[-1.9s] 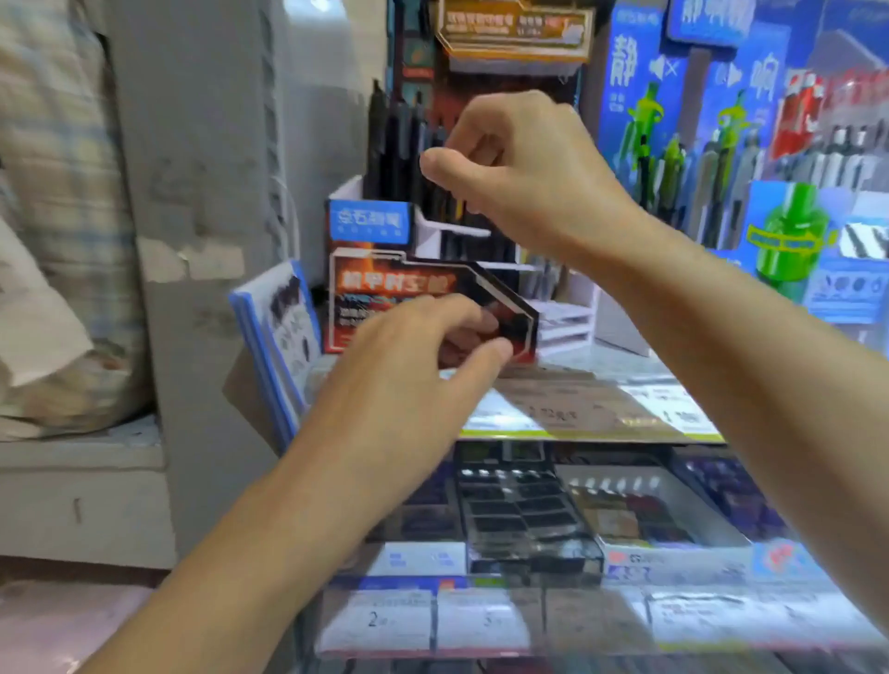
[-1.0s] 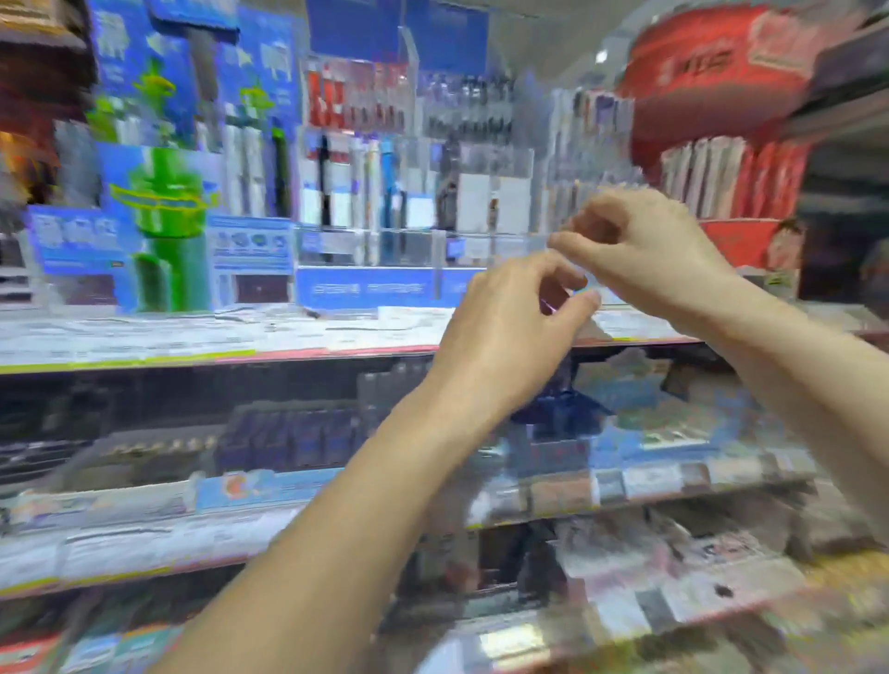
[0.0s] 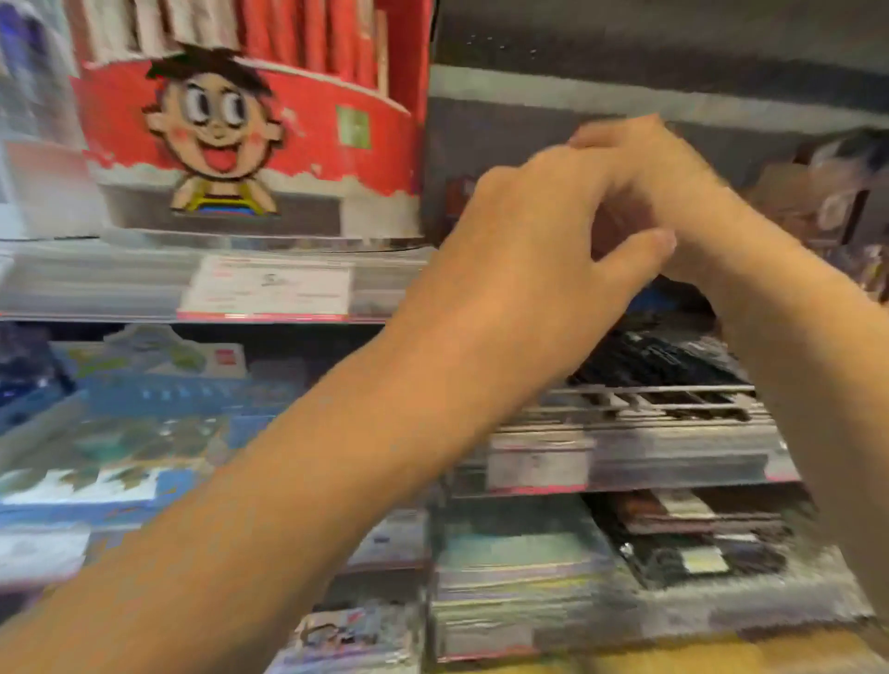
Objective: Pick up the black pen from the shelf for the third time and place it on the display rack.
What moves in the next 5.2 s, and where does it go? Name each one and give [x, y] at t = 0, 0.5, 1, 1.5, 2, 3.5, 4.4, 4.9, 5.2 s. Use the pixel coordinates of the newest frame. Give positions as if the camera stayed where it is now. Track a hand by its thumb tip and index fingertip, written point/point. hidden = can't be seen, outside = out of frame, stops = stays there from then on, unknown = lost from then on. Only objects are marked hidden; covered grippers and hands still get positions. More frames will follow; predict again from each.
bunch of black pens: hidden [527, 367] [520, 367] [499, 372] [510, 354] [533, 232] [532, 141] [541, 202] [546, 211]
left hand: [672, 234]/[668, 228] [568, 343]/[509, 310] [547, 358]/[515, 348] [536, 358]/[519, 351] [534, 330]/[518, 333] [565, 208]/[536, 229] [537, 159]/[537, 171] [546, 180]/[543, 195] [550, 200]/[551, 211]
right hand: [565, 188]/[563, 199] [596, 360]/[621, 339] [591, 373]/[582, 338] [577, 360]/[585, 338] [580, 340]/[594, 341] [563, 231]/[560, 248] [559, 268]/[550, 287] [557, 278]/[526, 281] [557, 340]/[550, 347]

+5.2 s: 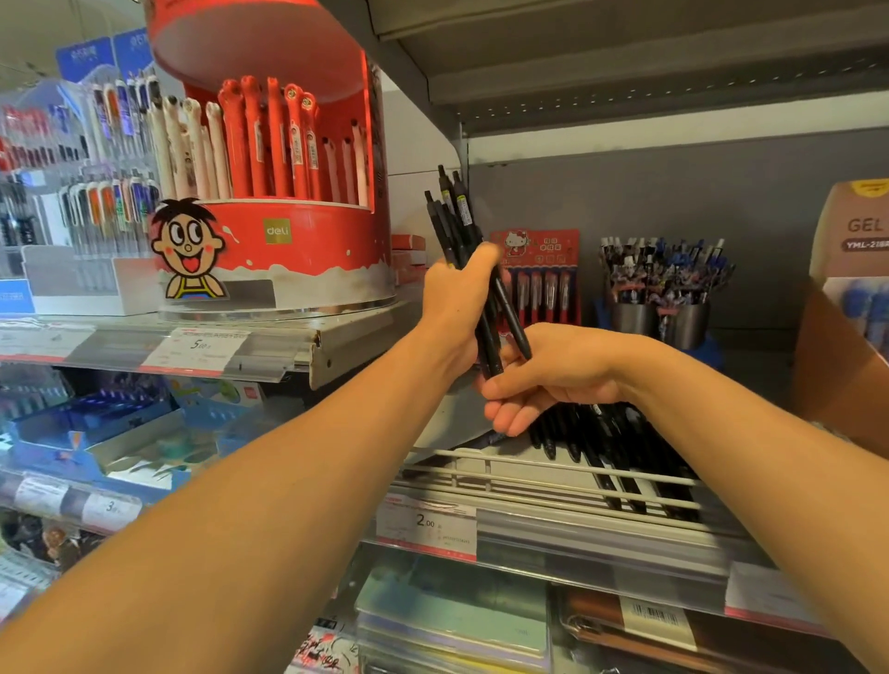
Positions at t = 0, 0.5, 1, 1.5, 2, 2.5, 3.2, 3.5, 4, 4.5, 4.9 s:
bunch of black pens: [472, 271] [449, 264] [450, 294] [405, 184] outside outside outside outside outside outside outside
black pen: [469, 446] [463, 449] [485, 382] [523, 200] outside outside outside outside outside outside outside
left hand: [495, 258]/[493, 269] [480, 275]/[470, 282] [479, 309]/[468, 314] [443, 201]/[432, 210] outside outside outside outside outside outside outside
right hand: [485, 397]/[485, 404] [501, 430]/[489, 409] [505, 357]/[502, 346] [512, 188]/[512, 174] outside outside outside outside outside outside outside

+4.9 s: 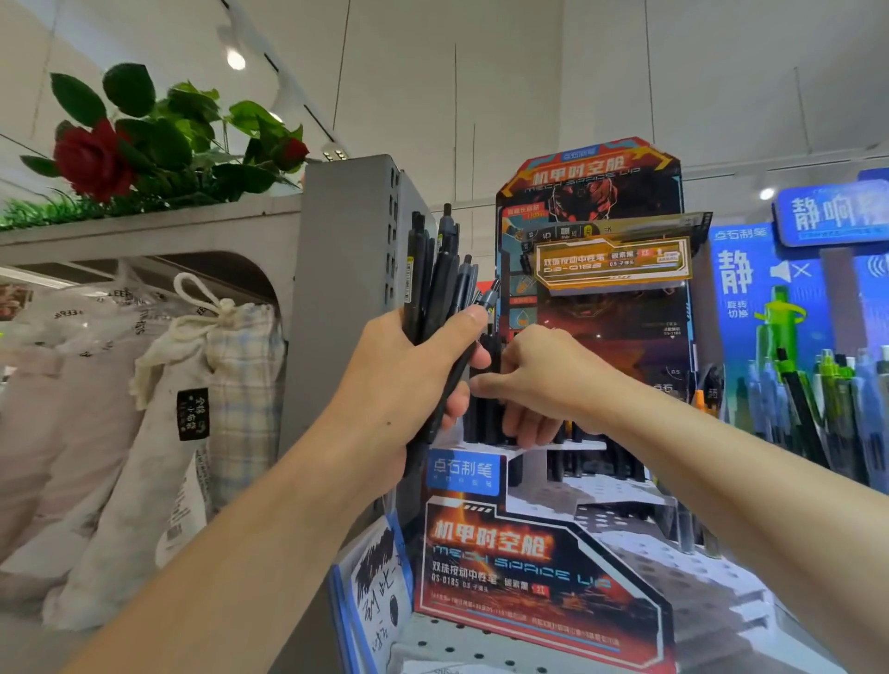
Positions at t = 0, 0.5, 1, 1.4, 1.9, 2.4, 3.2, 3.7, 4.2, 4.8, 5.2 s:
bunch of black pens: [438, 327] [438, 336] [440, 342] [434, 343] [437, 326] [443, 330] [431, 336] [409, 313] [411, 330] [403, 336] [406, 338]
black pen: hidden [461, 371] [471, 367] [548, 325] [529, 368] [514, 386] hidden hidden hidden hidden hidden
black pen: hidden hidden hidden hidden hidden hidden [496, 323] [481, 362] [475, 378] hidden hidden
black pen: hidden hidden hidden hidden hidden hidden hidden [443, 285] [458, 302] [460, 307] [522, 330]
left hand: [477, 304]/[476, 334] [480, 314]/[479, 345] [475, 308]/[500, 348] [467, 312]/[488, 337] [473, 315]/[486, 326] [475, 310]/[475, 335] [459, 318]/[473, 339] [441, 306]/[448, 316] [449, 317]/[457, 321] [444, 320]/[455, 326] [448, 306]/[450, 322]
right hand: [469, 385]/[499, 399] [482, 352]/[507, 382] [499, 301]/[482, 324] [573, 252]/[567, 274] [522, 317]/[553, 310] [501, 354]/[518, 363] [530, 264]/[518, 279] [479, 320]/[479, 327] [472, 328]/[475, 321] [479, 292]/[465, 292] [532, 275]/[532, 290]

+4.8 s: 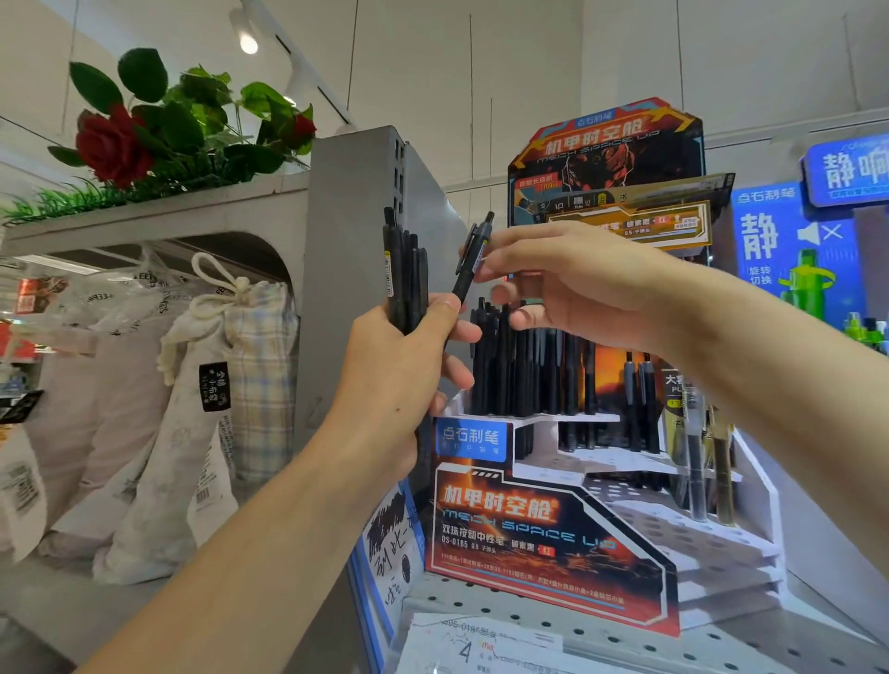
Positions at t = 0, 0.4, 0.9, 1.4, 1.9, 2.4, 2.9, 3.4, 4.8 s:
bunch of black pens: [407, 308] [409, 309] [415, 301] [414, 302] [410, 312] [419, 318] [440, 329] [411, 319] [430, 320]
black pen: [464, 278] [528, 302] [506, 328] [500, 339] [501, 356] [501, 359] hidden hidden hidden
black pen: hidden hidden hidden [455, 306] [454, 314] [467, 320] [495, 316] [530, 339] hidden
left hand: [447, 291]/[459, 297] [449, 276]/[452, 292] [458, 269]/[477, 293] [453, 283]/[455, 277] [453, 290]/[452, 289] [463, 297]/[472, 296] [479, 300]/[487, 307] [449, 306]/[459, 327] [462, 301]/[479, 295]
right hand: [483, 263]/[469, 264] [538, 244]/[538, 261] [487, 287]/[516, 297] [476, 308]/[504, 326] [492, 290]/[507, 286] [495, 292]/[493, 299] [530, 242]/[514, 256] [548, 261]/[535, 270] [481, 266]/[468, 284]

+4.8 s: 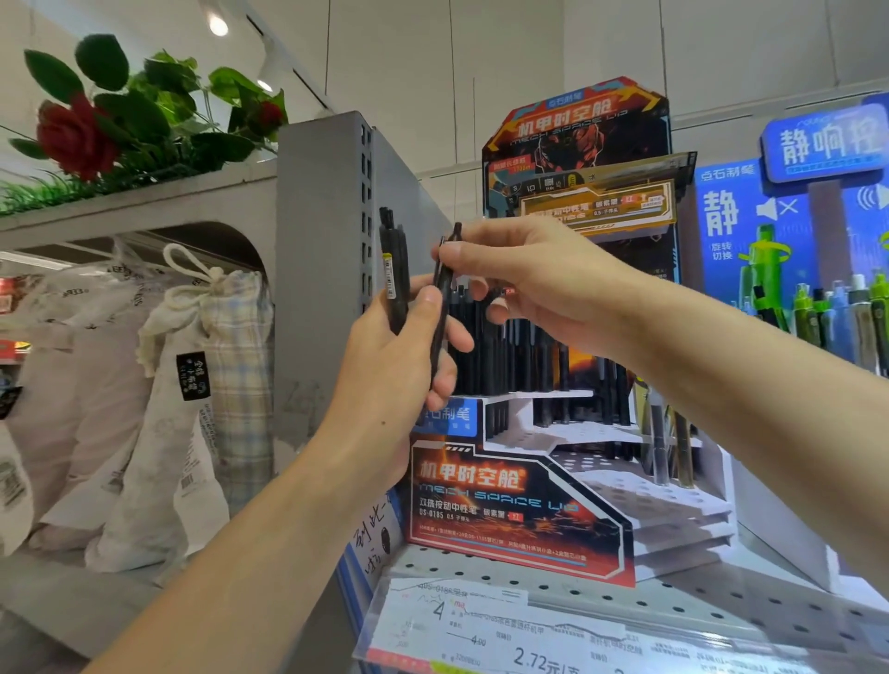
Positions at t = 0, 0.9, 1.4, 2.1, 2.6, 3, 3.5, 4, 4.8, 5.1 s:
bunch of black pens: [400, 303] [355, 299] [365, 313] hidden hidden hidden hidden hidden hidden hidden
black pen: [440, 299] [452, 324] [449, 339] hidden hidden hidden hidden hidden hidden hidden
black pen: hidden hidden hidden [438, 270] [464, 311] [467, 308] [460, 307] [465, 333] hidden hidden
black pen with yellow label: hidden hidden hidden [368, 321] [370, 281] [385, 289] [400, 296] [408, 295] [445, 285] [492, 285]
left hand: [430, 283]/[447, 277] [373, 260]/[407, 273] [384, 289]/[411, 325] [417, 300]/[436, 309] [373, 285]/[409, 294] [380, 297]/[414, 280] [400, 306]/[425, 291] [414, 302]/[437, 294] [427, 306]/[474, 319] [476, 356]/[501, 375]
right hand: [448, 249]/[438, 267] [447, 277]/[449, 258] [445, 277]/[441, 274] [461, 211]/[451, 223] [461, 248]/[471, 224] [464, 245]/[469, 218] [460, 244]/[466, 219] [463, 264]/[460, 264] [450, 239]/[428, 255] [508, 206]/[491, 226]

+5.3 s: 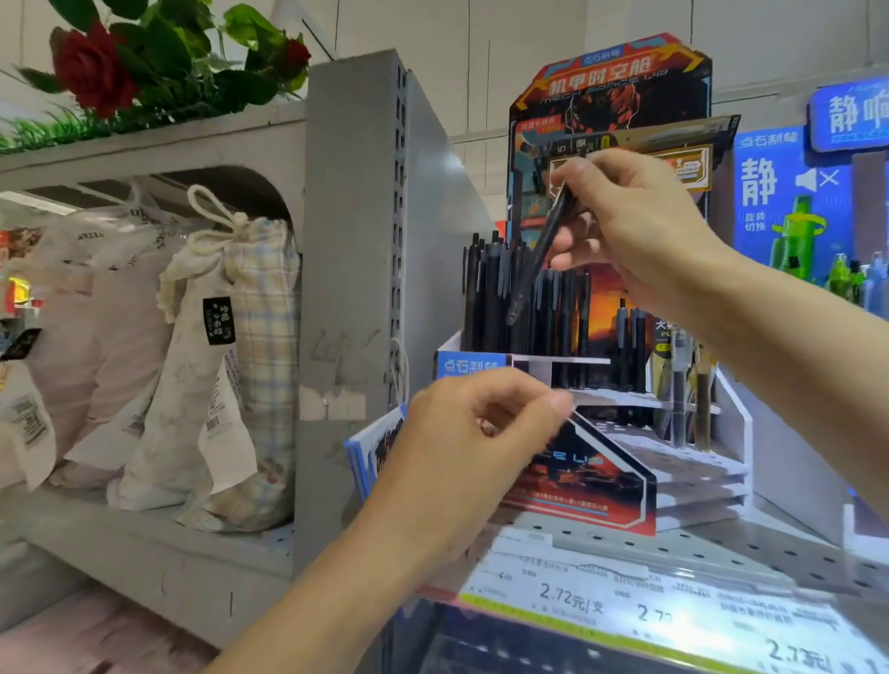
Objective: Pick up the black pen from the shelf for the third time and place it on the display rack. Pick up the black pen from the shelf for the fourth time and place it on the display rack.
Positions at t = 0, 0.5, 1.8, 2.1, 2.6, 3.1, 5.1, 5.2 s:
left hand: [570, 409]/[573, 431] [605, 514]/[590, 530] [647, 460]/[643, 496] outside unknown
right hand: [564, 172]/[545, 187] [528, 194]/[520, 203] [554, 271]/[578, 292] outside unknown

